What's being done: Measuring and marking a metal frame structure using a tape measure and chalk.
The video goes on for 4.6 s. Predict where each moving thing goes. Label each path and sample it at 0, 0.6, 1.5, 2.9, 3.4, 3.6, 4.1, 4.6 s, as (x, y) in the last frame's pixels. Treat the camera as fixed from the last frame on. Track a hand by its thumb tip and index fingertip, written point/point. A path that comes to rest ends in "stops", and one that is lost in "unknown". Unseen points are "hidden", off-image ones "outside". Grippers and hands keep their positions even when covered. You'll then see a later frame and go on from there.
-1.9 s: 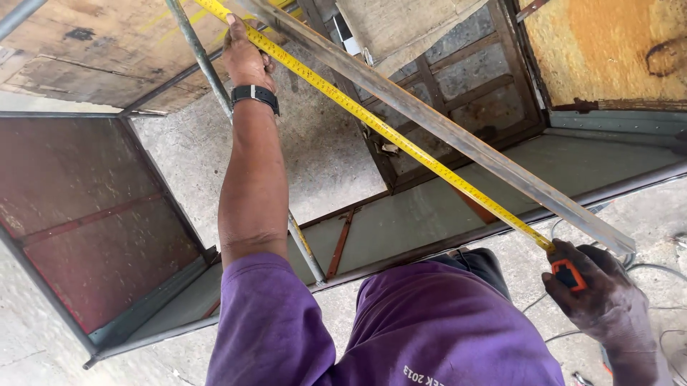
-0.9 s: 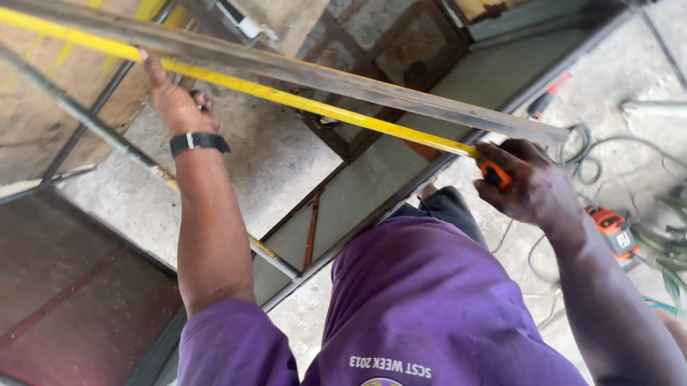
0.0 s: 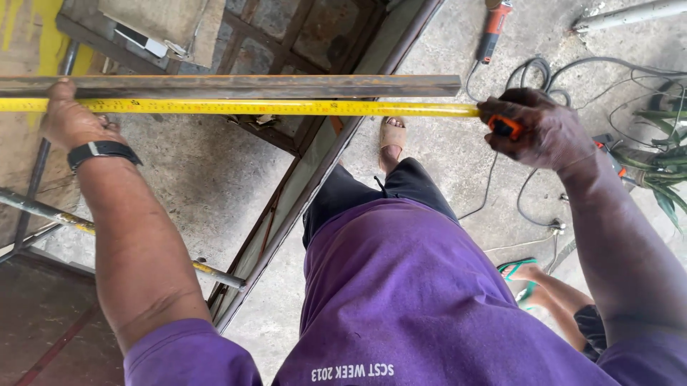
orange tape measure with yellow blade: (502, 125) (501, 110) (490, 106) stops
small white chalk piece: hidden hidden hidden (228, 189) (234, 192) (246, 196) hidden hidden
left hand: (75, 86)/(76, 94) (58, 101)/(69, 101) (70, 84)/(27, 97) (221, 174)/(215, 169) (236, 188)/(220, 178) (245, 188)/(234, 182) (277, 184)/(284, 184) (280, 181)/(282, 183)
right hand: (487, 138)/(483, 105) (492, 121)/(480, 93) (487, 120)/(473, 88) (484, 110)/(464, 88) (485, 109)/(464, 86) (485, 109)/(464, 87) stops

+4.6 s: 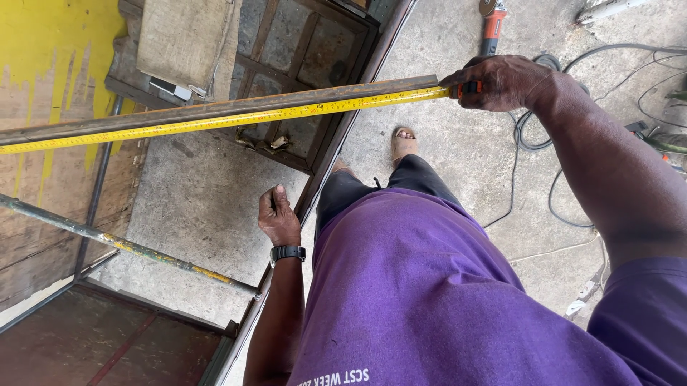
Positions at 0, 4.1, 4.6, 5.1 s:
orange tape measure with yellow blade: (467, 90) (400, 86) (410, 88) (396, 96)
left hand: (279, 189)/(282, 191) (84, 134)/(108, 139) (106, 123)/(121, 131) (105, 120)/(118, 118)

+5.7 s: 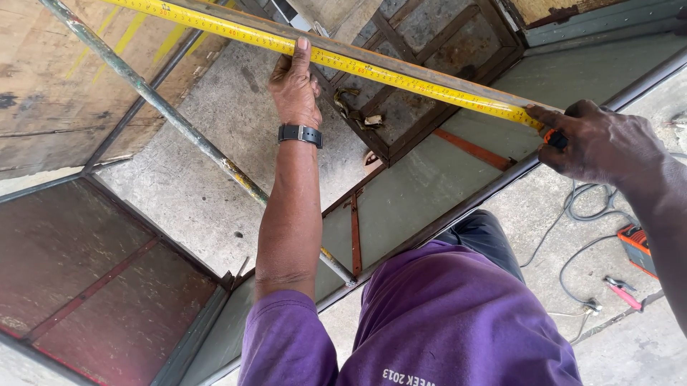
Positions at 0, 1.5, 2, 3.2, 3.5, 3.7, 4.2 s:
orange tape measure with yellow blade: (555, 137) (424, 92) stops
small white chalk piece: hidden hidden (270, 71) (343, 43) stops
left hand: (303, 43)/(307, 43) (308, 41)/(312, 46) (278, 73)/(260, 51) (341, 37)/(344, 33) (341, 37)/(342, 36) stops
right hand: (537, 149)/(532, 105) (413, 106)/(408, 61) (412, 105)/(419, 70) (415, 100)/(409, 58) (414, 99)/(425, 77) (414, 101)/(406, 55) (417, 100)/(407, 58)

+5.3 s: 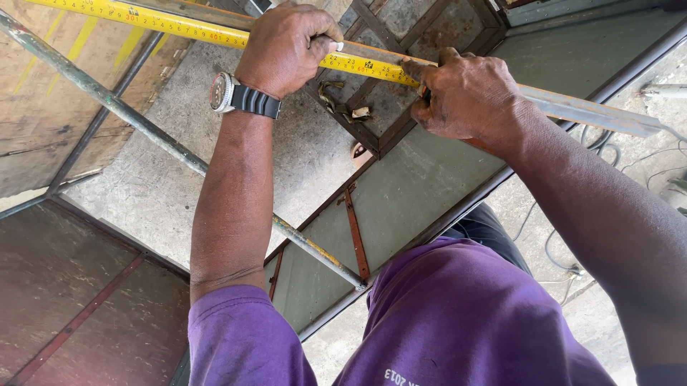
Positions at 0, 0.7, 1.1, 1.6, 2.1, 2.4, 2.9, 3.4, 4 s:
orange tape measure with yellow blade: (424, 91) (423, 157) (415, 197) (563, 271) (610, 350) (600, 346) (583, 340) (631, 319) outside
small white chalk piece: (337, 46) (259, 167) hidden hidden hidden hidden hidden hidden hidden
left hand: (332, 41)/(336, 39) (248, 166)/(254, 160) (270, 169)/(302, 164) (417, 185)/(420, 181) (616, 260)/(608, 257) (629, 268)/(606, 266) outside/(674, 224) outside outside
right hand: (418, 104)/(406, 58) (417, 173)/(394, 128) (415, 204)/(387, 172) (537, 273)/(526, 244) (573, 337)/(574, 312) (577, 340)/(574, 315) (584, 336)/(581, 327) (641, 314)/(626, 308) outside

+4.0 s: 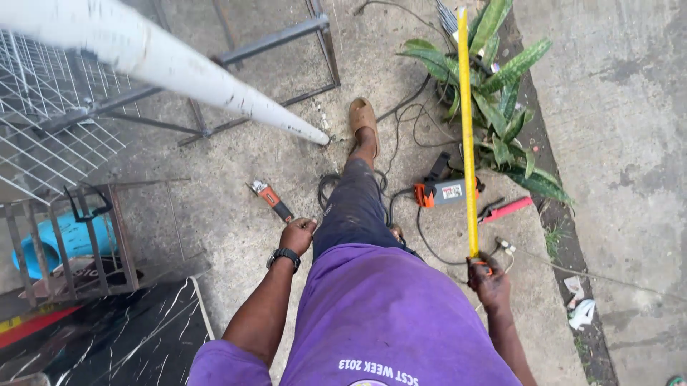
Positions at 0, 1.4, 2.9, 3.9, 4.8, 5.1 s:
orange tape measure with yellow blade: (481, 269) outside outside outside outside outside
left hand: (315, 221)/(315, 224) (358, 81)/(372, 89) outside outside outside outside
right hand: (467, 263)/(472, 252) outside outside outside outside outside

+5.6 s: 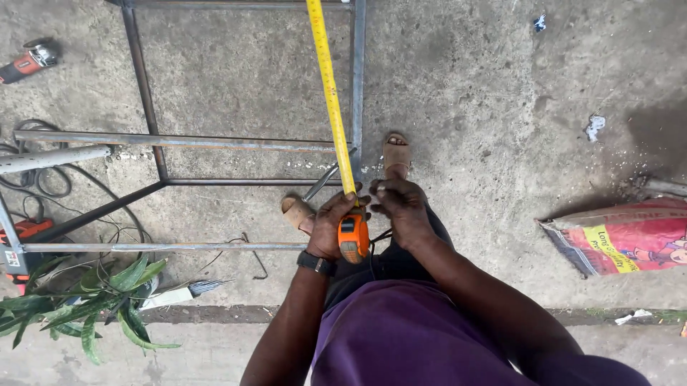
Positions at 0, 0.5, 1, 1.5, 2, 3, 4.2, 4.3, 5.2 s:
orange tape measure with yellow blade: (353, 236) (338, 211) (354, 203) (355, 200) (355, 199) (354, 199) (356, 198) (358, 198) (361, 194)
small white chalk piece: hidden (408, 198) (430, 169) (426, 171) (416, 175) (414, 178) (400, 172) (398, 169) (391, 134)
left hand: (351, 194)/(360, 198) (334, 173)/(341, 183) (345, 170)/(352, 179) (348, 166)/(353, 175) (346, 165)/(353, 173) (344, 165)/(351, 172) (348, 162)/(354, 171) stops
right hand: (378, 193)/(381, 184) (405, 200)/(409, 197) (427, 171)/(431, 167) (424, 174)/(428, 170) (413, 178)/(416, 175) (411, 180)/(413, 178) (399, 174)/(400, 171) (398, 171)/(399, 168) (392, 132)/(387, 127)

